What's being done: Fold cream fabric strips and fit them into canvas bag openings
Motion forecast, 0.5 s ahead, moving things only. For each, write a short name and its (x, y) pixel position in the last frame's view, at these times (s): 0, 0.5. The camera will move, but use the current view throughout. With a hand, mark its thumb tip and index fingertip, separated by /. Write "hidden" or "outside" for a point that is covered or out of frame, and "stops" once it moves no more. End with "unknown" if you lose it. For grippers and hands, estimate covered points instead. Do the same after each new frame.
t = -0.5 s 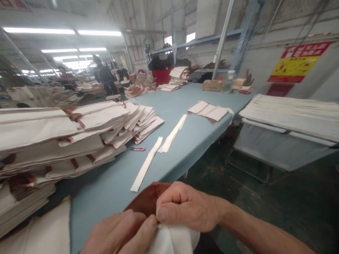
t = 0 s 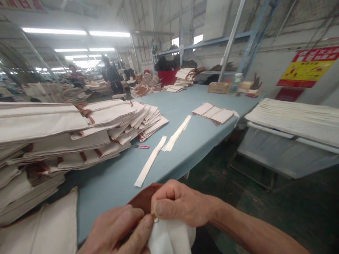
cream canvas bag with brown trim: (162, 222) (152, 225)
left hand: (144, 228)/(156, 217) (126, 216)/(135, 203)

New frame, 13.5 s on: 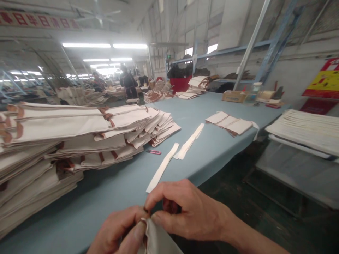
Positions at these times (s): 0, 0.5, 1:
cream canvas bag with brown trim: (156, 240) (162, 232) (166, 229)
right hand: (155, 218)/(143, 212) (162, 213)/(159, 216) (165, 205)/(163, 209)

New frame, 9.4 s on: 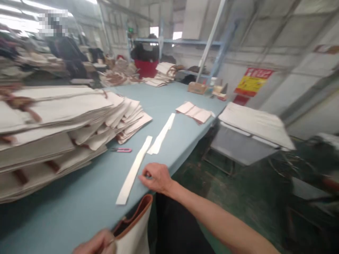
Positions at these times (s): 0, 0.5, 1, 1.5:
cream canvas bag with brown trim: hidden hidden outside (133, 242)
right hand: (137, 178)/(142, 178) (116, 218)/(124, 198) (122, 197)/(124, 199) (129, 179)/(128, 183)

